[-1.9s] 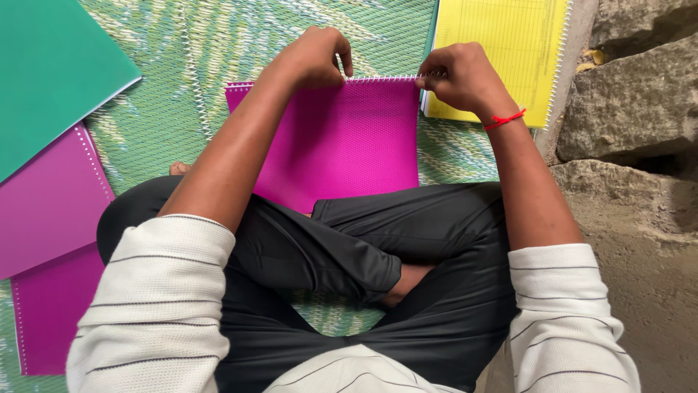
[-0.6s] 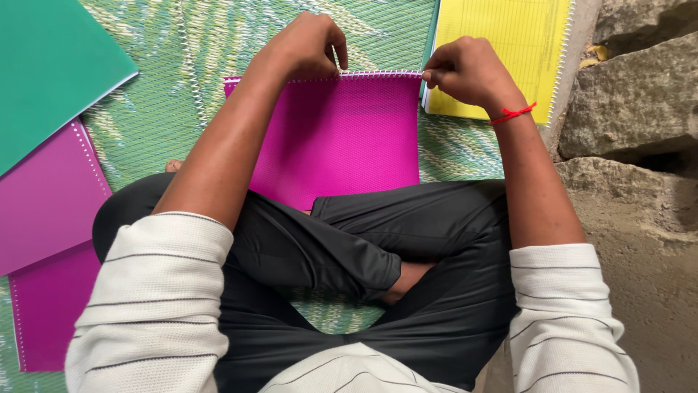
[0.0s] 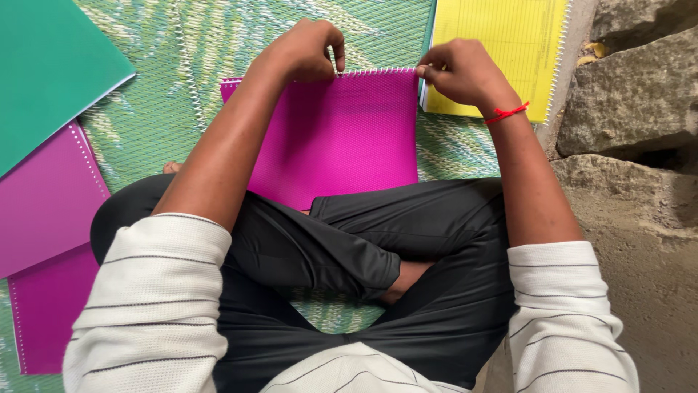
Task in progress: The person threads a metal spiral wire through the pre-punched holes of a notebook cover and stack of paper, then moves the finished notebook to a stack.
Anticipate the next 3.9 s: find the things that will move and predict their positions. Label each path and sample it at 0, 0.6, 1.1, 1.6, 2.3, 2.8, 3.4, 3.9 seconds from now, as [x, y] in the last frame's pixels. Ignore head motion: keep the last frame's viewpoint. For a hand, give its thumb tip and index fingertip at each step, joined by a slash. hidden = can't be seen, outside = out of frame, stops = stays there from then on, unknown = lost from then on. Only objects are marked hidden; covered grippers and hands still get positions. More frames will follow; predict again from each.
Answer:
white spiral binding coil: [397, 70] [399, 75] [397, 76] [407, 75] [401, 84] [380, 83] [408, 88] [374, 89]
left hand: [323, 73]/[335, 67] [330, 76]/[327, 62] [335, 81]/[339, 69] [332, 81]/[340, 72] [331, 85]/[345, 77] [335, 83]/[351, 69] [340, 89]/[350, 81] [337, 86]/[352, 81]
right hand: [418, 70]/[420, 65] [424, 77]/[423, 70] [415, 79]/[422, 85] [431, 71]/[433, 81] [403, 90]/[395, 78] [405, 92]/[392, 88] [399, 93]/[393, 94] [390, 93]/[381, 87]

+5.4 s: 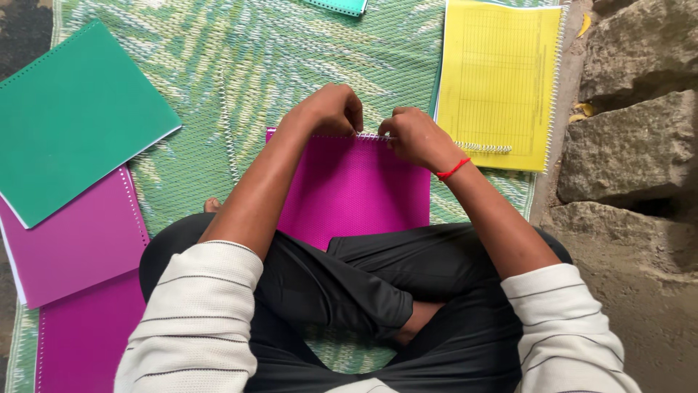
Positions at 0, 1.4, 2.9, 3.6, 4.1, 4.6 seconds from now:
left hand: [349, 136]/[357, 128] [348, 135]/[359, 121] [347, 135]/[356, 122] [344, 134]/[343, 127] [342, 137]/[337, 126] [341, 135]/[342, 130]
right hand: [393, 141]/[382, 135] [390, 140]/[387, 128] [384, 133]/[379, 129] [373, 138]/[373, 126] [376, 132]/[372, 131] [370, 136]/[369, 132]

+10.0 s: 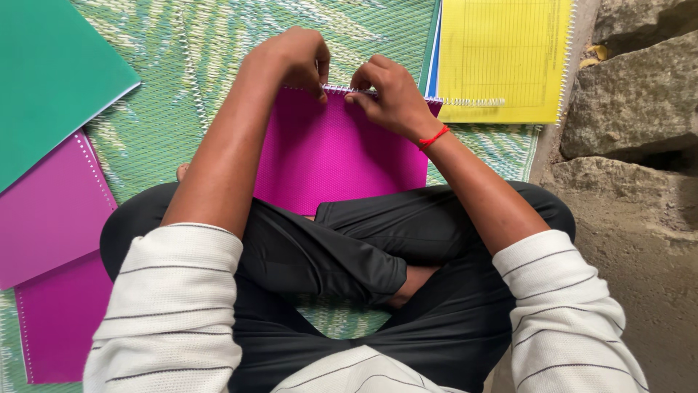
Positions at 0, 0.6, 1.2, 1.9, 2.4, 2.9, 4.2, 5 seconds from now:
left hand: [321, 101]/[317, 84] [320, 100]/[315, 83] [314, 93]/[317, 86] [320, 96]/[315, 83] [316, 86]/[323, 79] [321, 91]/[319, 81] [321, 96]/[318, 81] [320, 88]/[321, 78]

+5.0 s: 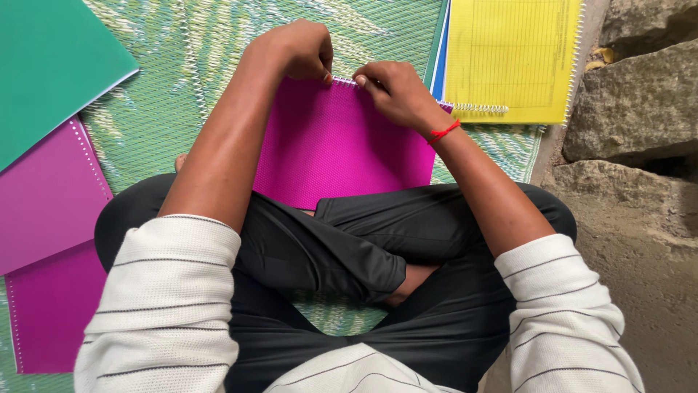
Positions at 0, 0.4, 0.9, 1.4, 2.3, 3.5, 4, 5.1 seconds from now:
magenta notebook: [342, 143] [348, 150] [349, 154] [348, 155] [347, 154] [347, 153] [344, 152] [349, 155]
white spiral binding coil: [418, 98] [421, 103] [421, 107] [421, 108] stops
left hand: [326, 84]/[327, 74] [327, 93]/[324, 75] [330, 95]/[332, 90] [331, 99]/[328, 87] [326, 94]/[330, 86] [328, 93]/[332, 87] [327, 92]/[333, 86] [331, 99]/[331, 89]
right hand: [359, 81]/[358, 81] [364, 91]/[364, 90] [361, 96]/[363, 95] [359, 100]/[361, 94] [355, 99]/[359, 95] [357, 105]/[365, 93] [347, 93]/[349, 94] [341, 97]/[347, 100]

